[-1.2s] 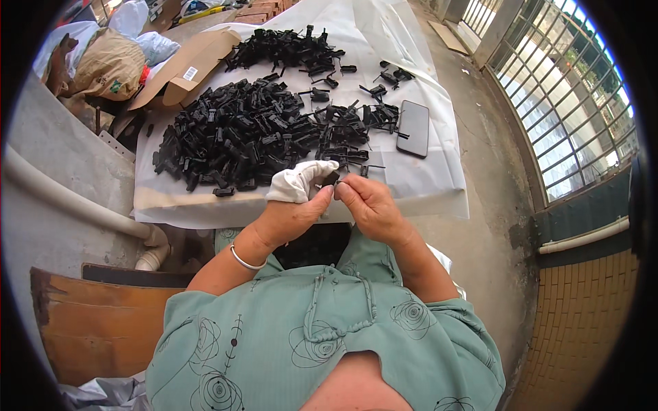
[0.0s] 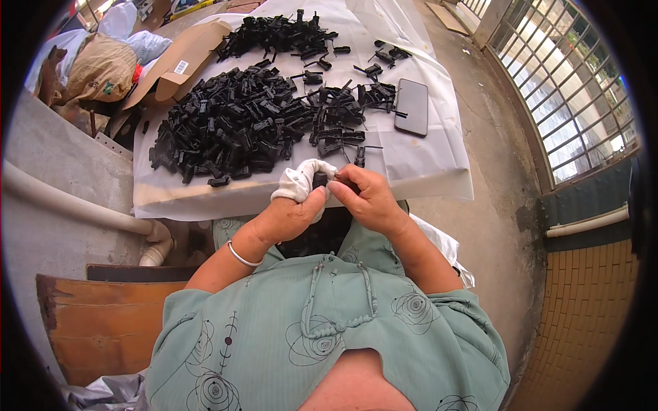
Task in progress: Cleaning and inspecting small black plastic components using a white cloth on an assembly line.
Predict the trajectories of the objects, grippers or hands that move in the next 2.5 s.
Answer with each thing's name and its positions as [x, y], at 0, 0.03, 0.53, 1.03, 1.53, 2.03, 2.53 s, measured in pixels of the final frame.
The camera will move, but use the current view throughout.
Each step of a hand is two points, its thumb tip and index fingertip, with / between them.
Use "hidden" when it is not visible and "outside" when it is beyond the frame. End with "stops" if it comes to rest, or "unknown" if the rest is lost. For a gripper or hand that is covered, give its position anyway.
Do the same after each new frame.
white cloth: [297, 180] [297, 180] [297, 177] [295, 159] [300, 170] [300, 172] [305, 179]
small black plastic component: [360, 157] [360, 157] [360, 157] [373, 152] [336, 175] [333, 171] [339, 179]
left hand: [324, 190]/[334, 172] [323, 191]/[333, 173] [316, 182]/[324, 167] [320, 158]/[335, 138] [328, 174]/[339, 160] [330, 180]/[338, 165] [331, 186]/[340, 167]
right hand: [332, 184]/[335, 186] [332, 184]/[336, 188] [323, 182]/[331, 187] [365, 166]/[376, 156] [338, 190]/[344, 167] [336, 183]/[348, 176] [334, 177]/[350, 176]

